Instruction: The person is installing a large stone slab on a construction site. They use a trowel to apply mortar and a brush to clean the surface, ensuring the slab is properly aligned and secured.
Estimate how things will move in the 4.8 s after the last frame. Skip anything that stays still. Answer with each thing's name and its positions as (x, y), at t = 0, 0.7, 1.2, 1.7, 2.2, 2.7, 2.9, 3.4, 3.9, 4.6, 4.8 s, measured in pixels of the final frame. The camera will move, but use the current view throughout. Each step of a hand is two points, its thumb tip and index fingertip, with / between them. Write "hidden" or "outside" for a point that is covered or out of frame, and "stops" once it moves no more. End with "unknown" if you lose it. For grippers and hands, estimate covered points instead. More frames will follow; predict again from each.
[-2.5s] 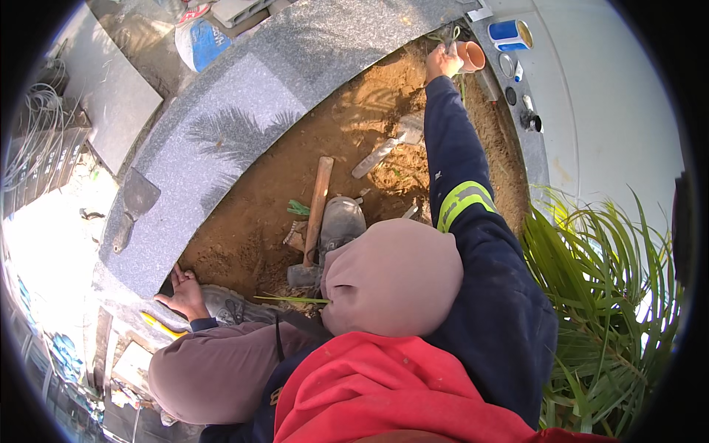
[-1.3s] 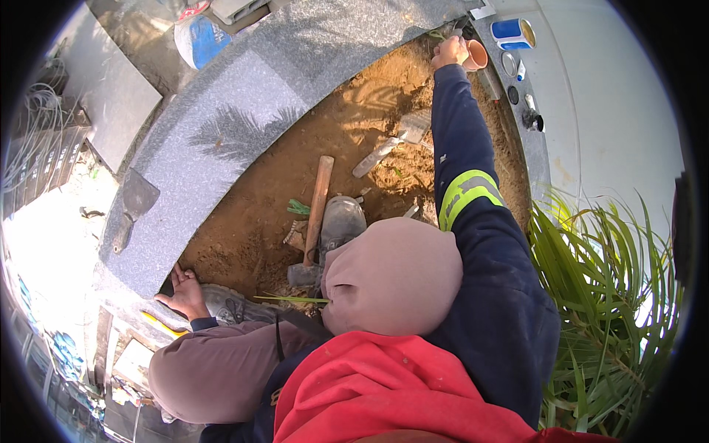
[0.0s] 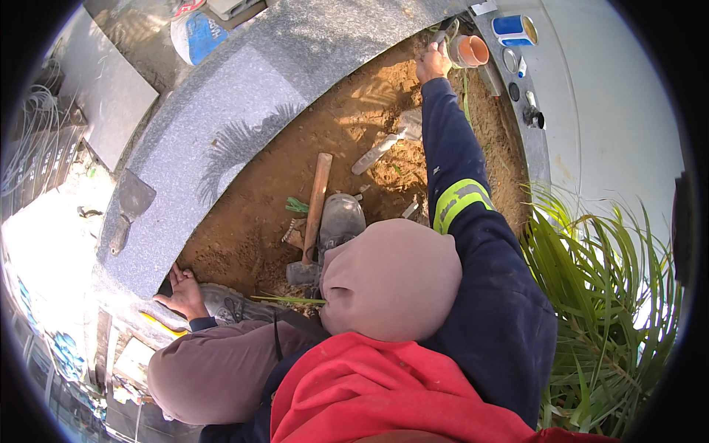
narrow putty knife with wooden handle: (442, 38) (425, 43) (432, 56) (451, 45) (433, 37) (445, 42) (443, 46) (451, 47) (432, 40) (412, 39) (446, 52)
right hand: (433, 43)/(441, 37) (412, 51)/(424, 40) (419, 67)/(430, 57) (437, 59)/(452, 50) (422, 51)/(434, 39) (434, 60)/(446, 45) (428, 59)/(439, 45) (451, 55)/(446, 53) (434, 44)/(423, 47) (411, 46)/(407, 51) (439, 58)/(443, 59)

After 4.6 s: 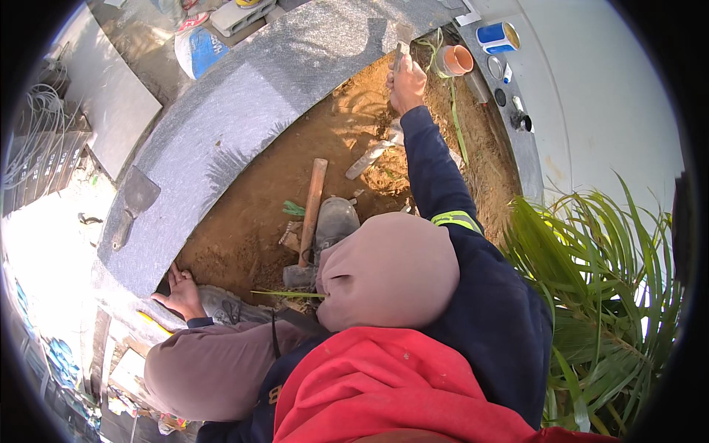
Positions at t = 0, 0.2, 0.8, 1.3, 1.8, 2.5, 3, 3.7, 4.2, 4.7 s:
narrow putty knife with wooden handle: (401, 51) (434, 62) (437, 49) (414, 60) (400, 67) (441, 40) (446, 44) (452, 45) (440, 52) (441, 45)
right hand: (400, 57)/(397, 62) (428, 68)/(431, 69) (428, 52)/(436, 50) (399, 67)/(412, 59) (385, 76)/(398, 66) (439, 47)/(443, 45) (445, 50)/(446, 47) (451, 51)/(457, 55) (430, 55)/(436, 55) (440, 50)/(443, 47)

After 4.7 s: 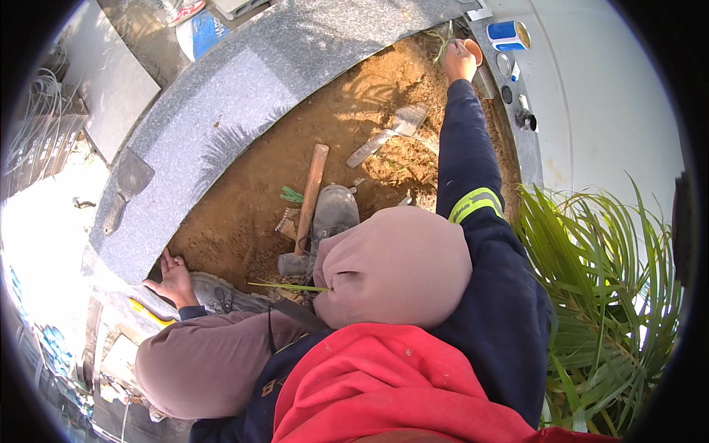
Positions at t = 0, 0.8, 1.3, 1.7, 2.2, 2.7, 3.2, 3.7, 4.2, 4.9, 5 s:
narrow putty knife with wooden handle: (452, 39) (438, 65) (424, 42) (422, 51) (398, 71) (409, 58) (374, 89) (403, 78) (390, 78) (245, 161) (246, 185)
left hand: (140, 283)/(161, 253) (141, 280)/(162, 251) (136, 290)/(156, 261) (139, 281)/(159, 253) (139, 282)/(160, 254) (140, 277)/(161, 249) (140, 281)/(161, 252) (143, 275)/(164, 245) (144, 280)/(169, 250) (150, 277)/(175, 246) (150, 276)/(174, 246)
right hand: (451, 44)/(454, 41) (433, 71)/(438, 61) (419, 47)/(423, 43) (417, 57)/(422, 49) (393, 83)/(402, 73) (402, 64)/(407, 56) (371, 102)/(377, 90) (398, 91)/(407, 80) (389, 89)/(393, 78) (263, 162)/(251, 143) (255, 184)/(240, 166)

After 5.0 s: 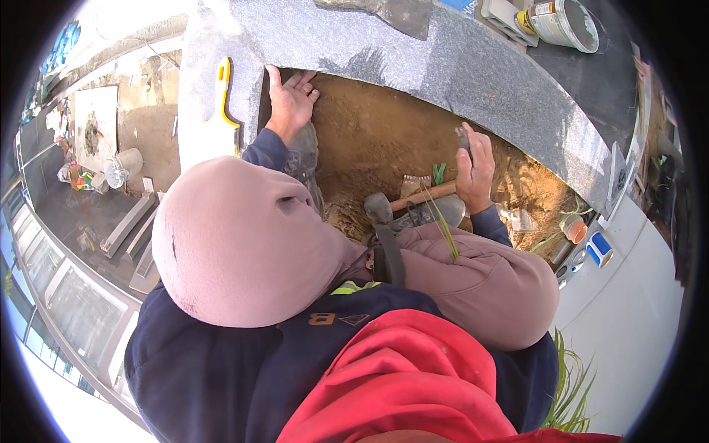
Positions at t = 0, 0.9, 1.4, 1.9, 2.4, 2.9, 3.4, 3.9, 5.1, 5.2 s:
narrow putty knife with wooden handle: (463, 140) (423, 143) (426, 140) (428, 139) (432, 139) (488, 130) (495, 95) (500, 101) stops
left hand: (264, 67)/(299, 75) (261, 63)/(298, 71) (268, 65)/(304, 71) (270, 63)/(304, 71) (270, 63)/(305, 71) (263, 66)/(298, 73) (258, 62)/(293, 69) (253, 57)/(284, 64) stops
right hand: (465, 146)/(470, 125) (422, 157)/(431, 138) (427, 154)/(434, 135) (429, 154)/(436, 136) (432, 154)/(441, 136) (480, 141)/(495, 127) (497, 105)/(503, 91) (519, 137)/(536, 132) (502, 245)/(526, 258) (505, 245)/(528, 260)

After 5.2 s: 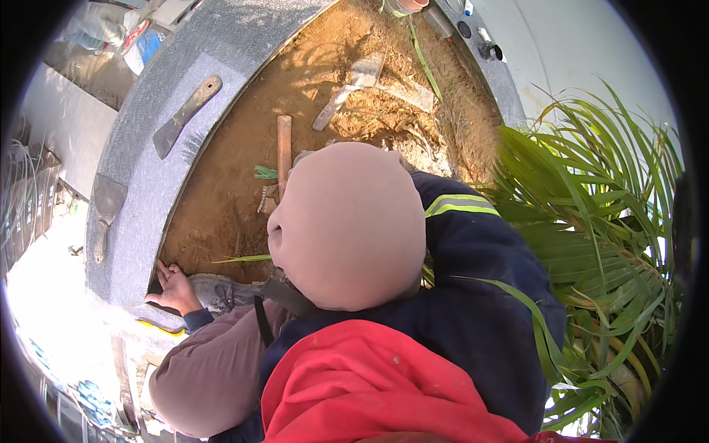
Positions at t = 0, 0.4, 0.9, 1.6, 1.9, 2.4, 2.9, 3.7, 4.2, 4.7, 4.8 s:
left hand: (142, 300)/(156, 266) (141, 301)/(154, 266) (145, 301)/(158, 268) (147, 301)/(164, 266) (146, 300)/(163, 265) (148, 299)/(164, 265) (147, 298)/(160, 263) (145, 285)/(163, 251) (152, 276)/(158, 245) (155, 266)/(163, 239) (155, 265)/(162, 239)
right hand: (299, 190)/(341, 150) (282, 194)/(309, 149) (327, 221)/(303, 193) (306, 194)/(287, 179) (307, 192)/(288, 179) (309, 191)/(287, 181) (310, 200)/(288, 190) (294, 176)/(271, 166) (131, 186)/(106, 216) (131, 260)/(118, 286) (132, 257)/(118, 283)

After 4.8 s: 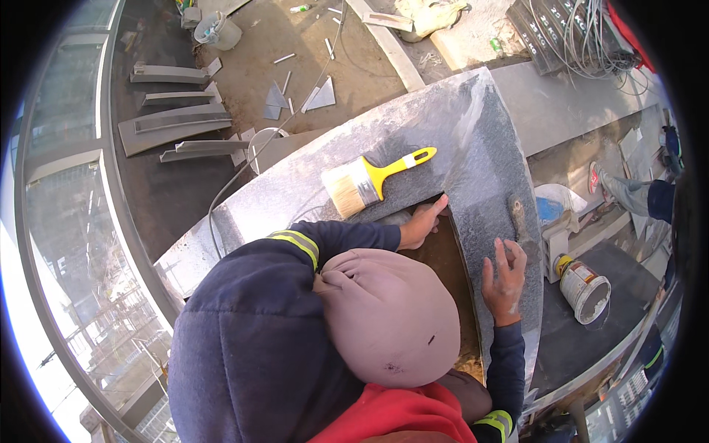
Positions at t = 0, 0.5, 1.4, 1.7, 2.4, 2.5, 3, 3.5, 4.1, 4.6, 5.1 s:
left hand: (443, 196)/(449, 211) (440, 193)/(446, 207) (435, 175)/(432, 185) (431, 176)/(427, 188) (426, 169)/(428, 186) (428, 168)/(427, 181) (427, 155)/(427, 170) (419, 154)/(418, 169) (430, 158)/(429, 172) (424, 145)/(424, 159) (424, 154)/(419, 165)
right hand: (490, 261)/(497, 238) (489, 270)/(498, 249) (423, 345)/(430, 336) (425, 341)/(437, 333) (420, 344)/(432, 337) (422, 355)/(435, 350) (432, 413)/(435, 405) (435, 419)/(431, 412) (432, 423)/(428, 414) (428, 429)/(423, 419) (417, 417)/(410, 406)

